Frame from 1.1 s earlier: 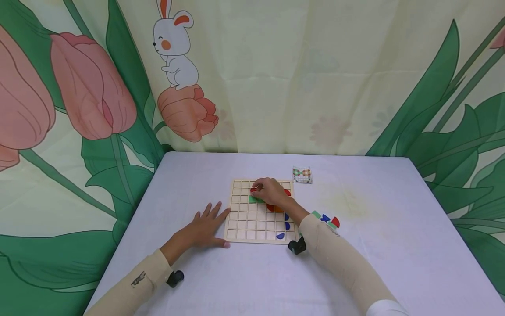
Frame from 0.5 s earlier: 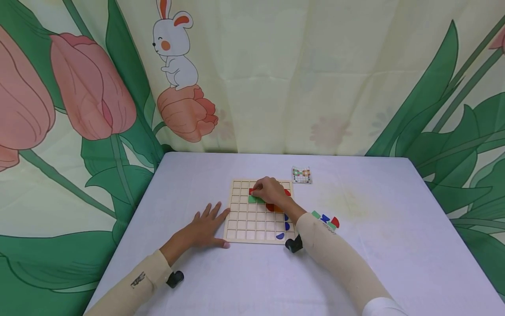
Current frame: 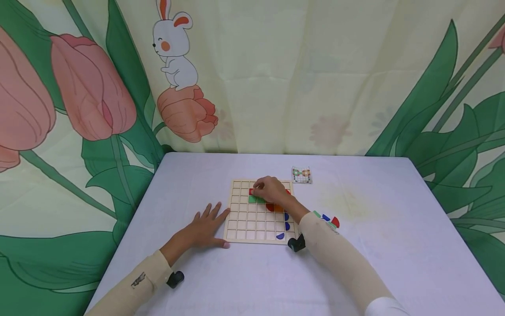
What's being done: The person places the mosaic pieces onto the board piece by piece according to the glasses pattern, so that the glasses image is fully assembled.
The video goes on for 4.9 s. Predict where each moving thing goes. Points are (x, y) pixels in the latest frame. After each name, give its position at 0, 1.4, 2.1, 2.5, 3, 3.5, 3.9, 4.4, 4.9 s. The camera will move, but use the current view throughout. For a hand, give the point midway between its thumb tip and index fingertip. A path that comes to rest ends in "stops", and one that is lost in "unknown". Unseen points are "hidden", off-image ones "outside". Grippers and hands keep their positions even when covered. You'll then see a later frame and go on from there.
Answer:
green square piece: (316, 214) (316, 214) (314, 214) (309, 211) (289, 201) (264, 193) (254, 190) (247, 191) (244, 191)
right hand: (255, 191) (315, 217) (314, 218) (310, 213) (288, 204) (267, 195) (257, 191) (250, 192) (246, 193)

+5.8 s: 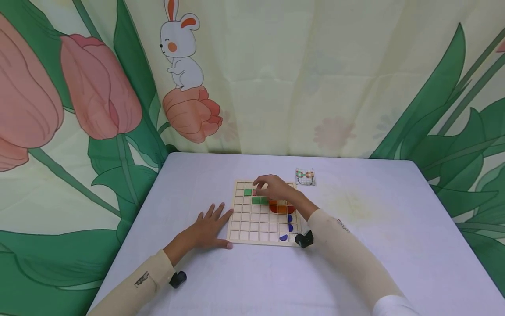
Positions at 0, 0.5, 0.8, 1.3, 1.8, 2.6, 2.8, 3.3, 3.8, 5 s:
red quarter-circle piece: (340, 224) (340, 224) (340, 224) (339, 223) (340, 223) (341, 218) (340, 219) (338, 219) (329, 213) (269, 189)
right hand: (257, 190) (299, 201) (321, 211) (342, 226) (342, 225) (341, 222) (341, 221) (338, 222) (328, 216) (270, 191)

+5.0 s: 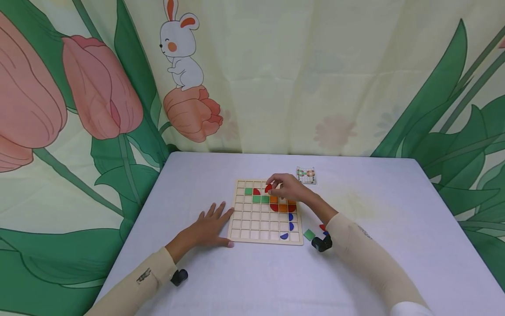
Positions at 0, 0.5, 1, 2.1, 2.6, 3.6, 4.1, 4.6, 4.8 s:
red quarter-circle piece: (269, 188) (252, 188) (243, 189) stops
right hand: (270, 190) (254, 189) (244, 191) (245, 192) (255, 190) (309, 233) (309, 235) stops

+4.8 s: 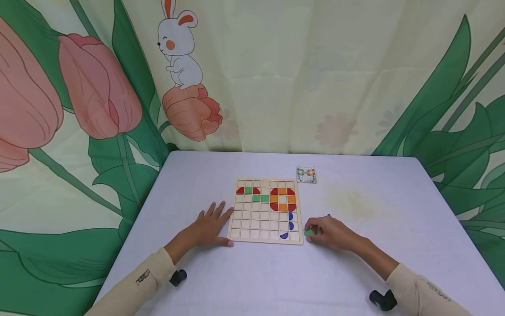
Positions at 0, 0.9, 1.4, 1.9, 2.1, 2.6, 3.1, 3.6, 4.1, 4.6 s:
green square piece: (309, 233) (303, 221) (295, 217) (284, 205) (277, 201) (258, 197) (247, 197) (241, 197) stops
right hand: (309, 238) (304, 225) (297, 219) (285, 208) (278, 204) (261, 199) (248, 199) (242, 199) stops

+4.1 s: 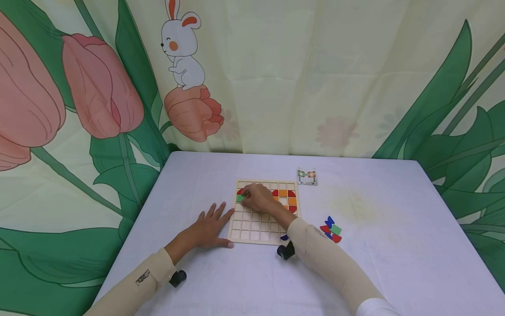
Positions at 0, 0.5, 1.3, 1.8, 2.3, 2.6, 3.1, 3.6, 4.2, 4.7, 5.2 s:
red quarter-circle piece: (325, 229) (325, 229) (325, 229) (325, 229) (325, 228) (325, 228) (326, 230) (327, 230) (320, 223) (300, 215) (276, 210)
right hand: (243, 200) (243, 201) (258, 200) (307, 214) (327, 232) (329, 232) (328, 233) (327, 235) (318, 228) (298, 220) (277, 214)

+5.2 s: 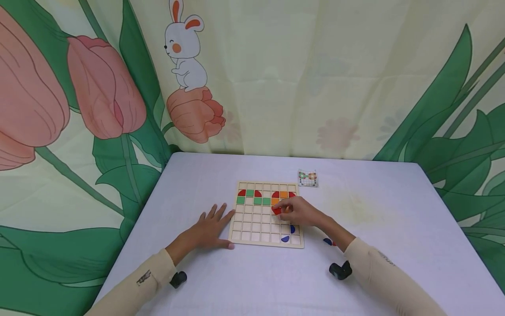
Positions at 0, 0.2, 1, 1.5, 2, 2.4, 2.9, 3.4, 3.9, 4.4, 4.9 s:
red quarter-circle piece: (277, 211) (267, 208) (245, 207) (242, 207) stops
right hand: (278, 215) (269, 212) (247, 210) (242, 211) (243, 211) (244, 210) (255, 208) (303, 217) (338, 231) (339, 233) (331, 226)

